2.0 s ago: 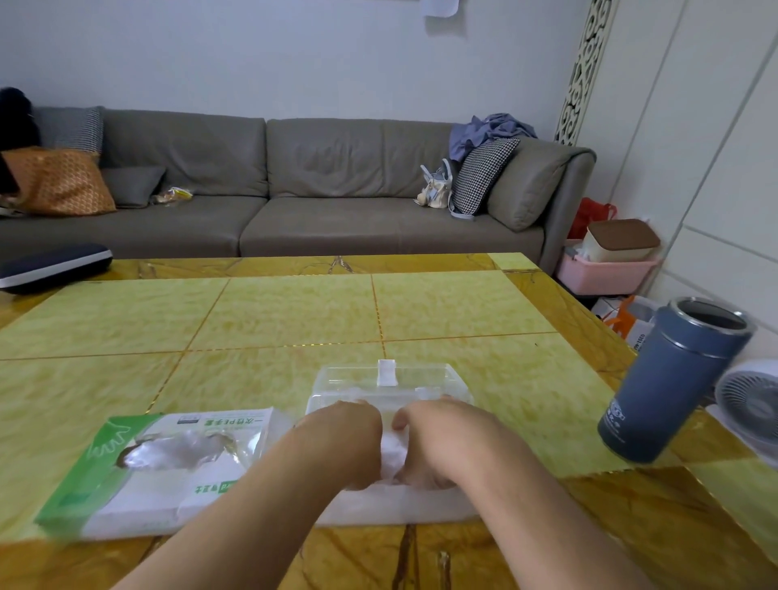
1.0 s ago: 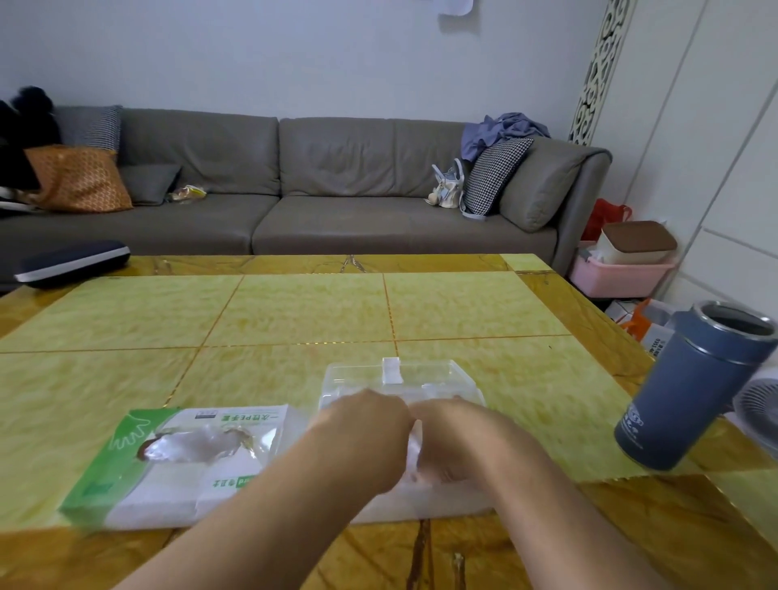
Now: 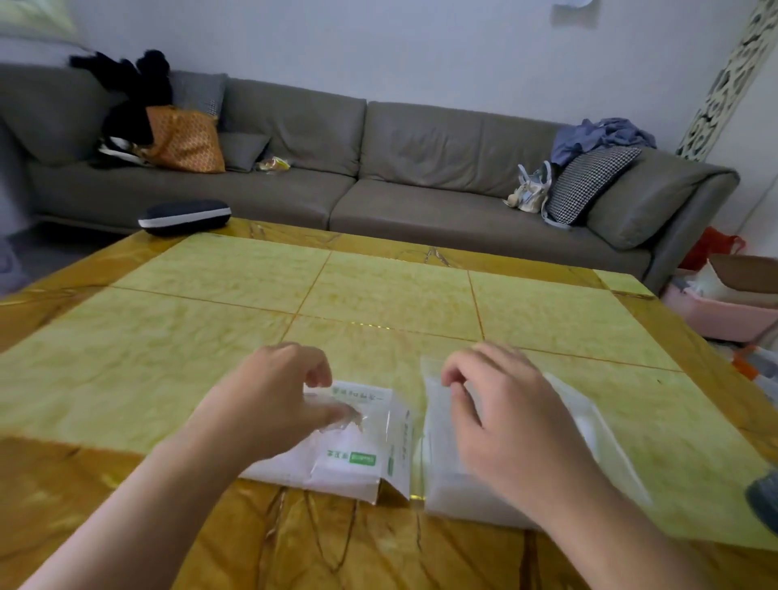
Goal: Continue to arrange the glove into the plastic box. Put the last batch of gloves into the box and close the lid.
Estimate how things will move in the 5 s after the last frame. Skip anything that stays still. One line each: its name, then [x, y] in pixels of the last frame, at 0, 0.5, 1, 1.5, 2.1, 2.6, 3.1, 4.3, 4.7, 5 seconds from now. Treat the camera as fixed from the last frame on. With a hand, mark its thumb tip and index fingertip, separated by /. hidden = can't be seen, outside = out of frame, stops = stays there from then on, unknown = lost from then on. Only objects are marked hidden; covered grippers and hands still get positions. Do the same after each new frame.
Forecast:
clear plastic glove: [317, 405] [322, 399] [318, 379] [330, 309] [424, 380] [470, 446] [444, 457] [396, 399] [465, 457] [487, 454]
left hand: [351, 408]/[334, 389] [324, 350]/[330, 365] [307, 325]/[323, 329] [266, 291]/[270, 260] [358, 351]/[378, 308] [475, 359]/[470, 402] [449, 417]/[435, 380] [347, 316]/[368, 327] [430, 378]/[435, 397] [435, 363]/[448, 392]
right hand: [460, 383]/[444, 392] [359, 452]/[339, 441] [361, 458]/[339, 433] [371, 442]/[347, 426] [546, 302]/[491, 305] [465, 376]/[473, 394] [480, 358]/[480, 378] [470, 391]/[482, 389] [506, 364]/[507, 390] [521, 382]/[527, 404]

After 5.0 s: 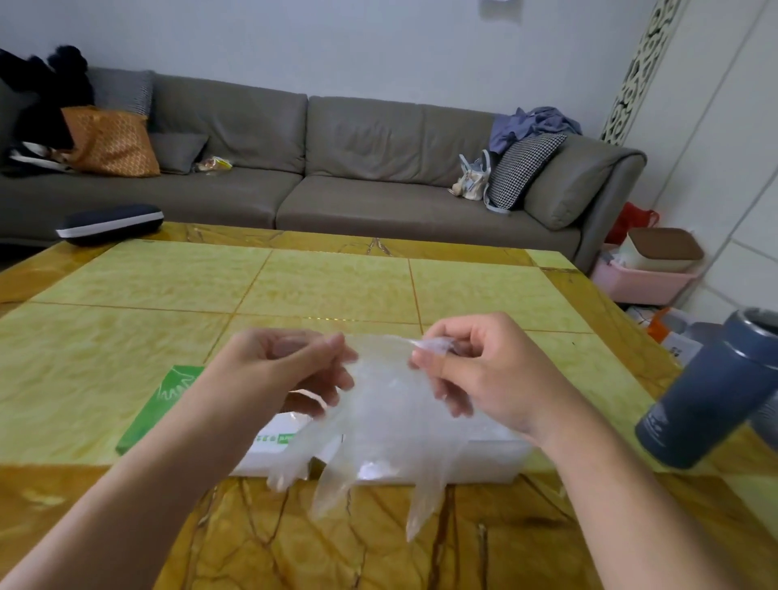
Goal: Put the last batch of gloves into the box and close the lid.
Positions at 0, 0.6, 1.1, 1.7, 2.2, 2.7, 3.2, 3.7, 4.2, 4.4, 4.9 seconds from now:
clear plastic glove: [383, 414] [442, 348] [429, 406] [460, 409] [438, 410] [436, 416] [431, 419] hidden hidden hidden hidden
clear plastic glove: hidden hidden hidden [237, 401] [237, 401] [237, 401] [237, 401] [237, 401] [249, 403] [254, 404] [264, 405]
left hand: [335, 339]/[352, 365] [396, 376]/[380, 396] [431, 332]/[442, 321] [446, 437]/[441, 391] [427, 430]/[437, 411] [405, 407]/[422, 381] [394, 434]/[399, 360] [397, 423]/[411, 393] [253, 374]/[242, 375] [258, 399]/[227, 403] [257, 401]/[232, 407]
right hand: [417, 349]/[425, 368] [491, 309]/[488, 317] [484, 361]/[498, 383] [503, 369]/[513, 377] [450, 409]/[456, 407] [442, 440]/[425, 401] [436, 450]/[431, 399] [445, 411]/[431, 377] [384, 359]/[357, 350] [286, 429]/[261, 423] [278, 445]/[255, 434]

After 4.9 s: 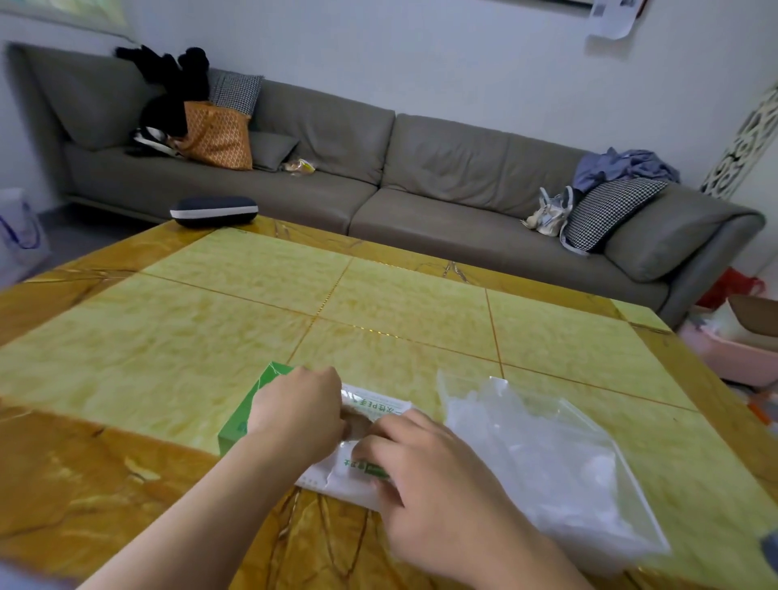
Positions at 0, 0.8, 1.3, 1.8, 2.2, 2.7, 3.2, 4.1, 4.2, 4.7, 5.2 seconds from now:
clear plastic glove: [353, 423] [364, 320] [435, 376] [470, 417] [493, 444] [487, 420] [541, 425] [570, 483] [548, 483] [544, 483] [534, 484]
left hand: [343, 416]/[322, 419] [313, 287]/[331, 297] [385, 329]/[394, 351] [445, 371]/[443, 378] [423, 347]/[445, 386] [412, 373]/[422, 400] [443, 331]/[460, 344] [532, 483]/[522, 450] [524, 479]/[522, 450] [541, 470]/[542, 432] [498, 487]/[487, 428]
right hand: [375, 475]/[350, 455] [375, 467]/[349, 448] [539, 328]/[488, 342] [461, 431]/[455, 386] [506, 375]/[504, 412] [545, 364]/[529, 390] [613, 380]/[598, 411] [615, 440]/[615, 407] [585, 445]/[580, 439] [541, 522]/[516, 436] [536, 523]/[511, 451]

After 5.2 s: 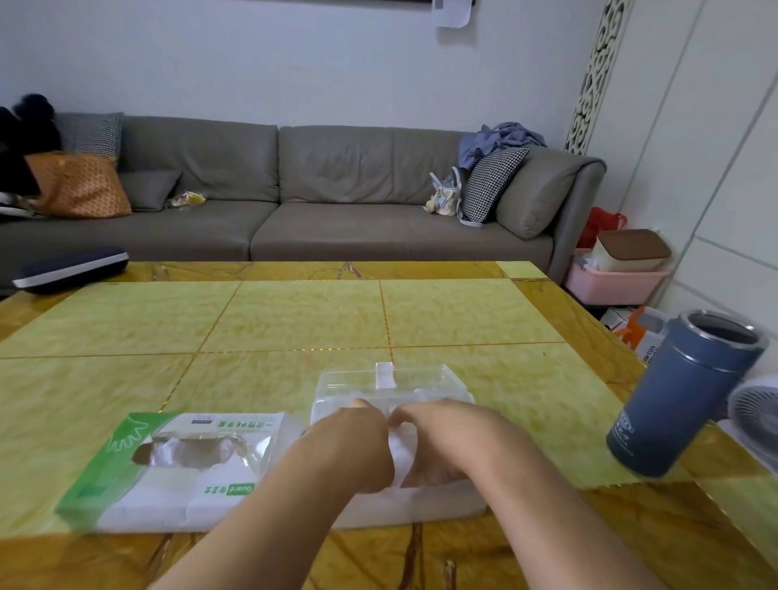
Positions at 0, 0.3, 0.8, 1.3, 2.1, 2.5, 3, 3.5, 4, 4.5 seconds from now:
clear plastic glove: hidden hidden hidden hidden hidden hidden hidden [218, 449] [206, 382] [200, 337]
left hand: [366, 467]/[359, 415] [373, 468]/[366, 440] [353, 445]/[353, 452] [371, 434]/[383, 393] [355, 448]/[360, 450] [317, 425]/[357, 388] [223, 441]/[161, 470] [204, 443]/[173, 464] [153, 356]/[181, 373] [148, 351]/[188, 336]
right hand: [404, 488]/[387, 429] [408, 485]/[384, 421] [426, 415]/[399, 414] [405, 432]/[386, 383] [408, 463]/[392, 425] [433, 404]/[411, 405] [249, 508]/[220, 482] [243, 513]/[210, 496] [248, 512]/[215, 488] [311, 415]/[281, 438]

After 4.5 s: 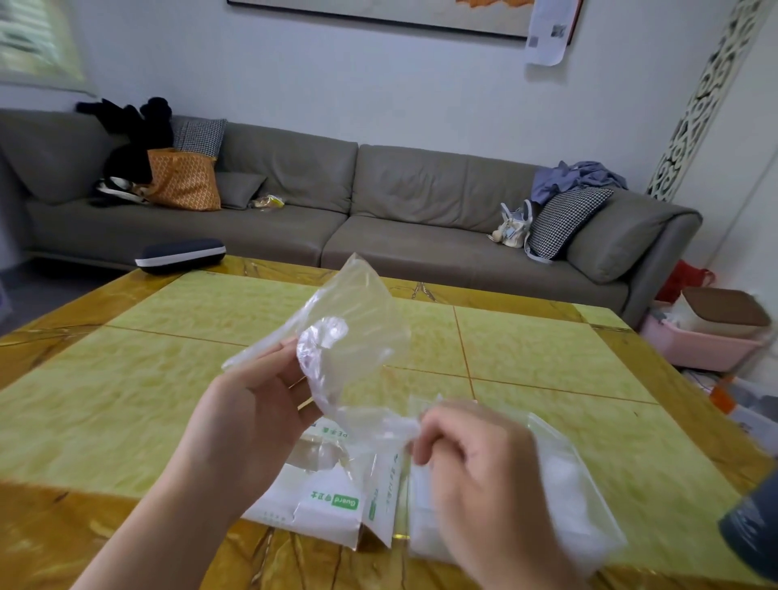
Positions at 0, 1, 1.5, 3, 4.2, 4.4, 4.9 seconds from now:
clear plastic glove: [346, 347] [416, 452] [463, 426] [496, 447] [508, 475] [505, 479] [499, 491]
left hand: [302, 352]/[337, 344] [392, 435]/[397, 428] [428, 396]/[432, 430] [429, 390]/[408, 350] [522, 512]/[497, 473] [501, 509]/[495, 450] [456, 490]/[462, 474]
right hand: [452, 444]/[427, 463] [486, 390]/[485, 417] [533, 385]/[524, 400] [574, 419]/[577, 449] [529, 474]/[531, 484] [540, 500]/[526, 471] [527, 525]/[511, 477]

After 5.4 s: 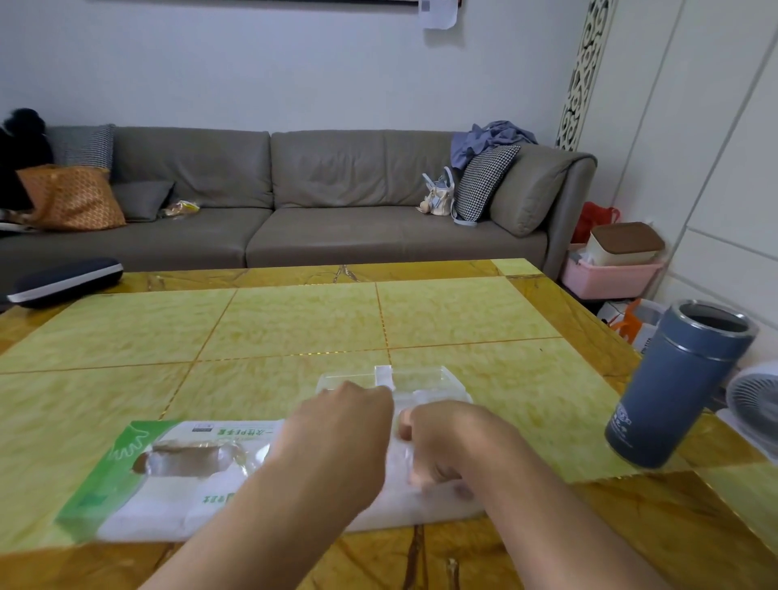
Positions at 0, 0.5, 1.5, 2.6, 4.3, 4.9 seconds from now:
clear plastic glove: hidden hidden hidden [215, 459] [314, 443] [378, 402]
left hand: [364, 432]/[379, 417] [366, 460]/[364, 448] [213, 454]/[173, 482] [202, 434]/[195, 457] [283, 420]/[292, 442] [259, 312]/[267, 307]
right hand: [425, 473]/[406, 430] [428, 474]/[410, 434] [282, 469]/[243, 454] [250, 514]/[198, 498] [351, 358]/[361, 380] [448, 344]/[442, 363]

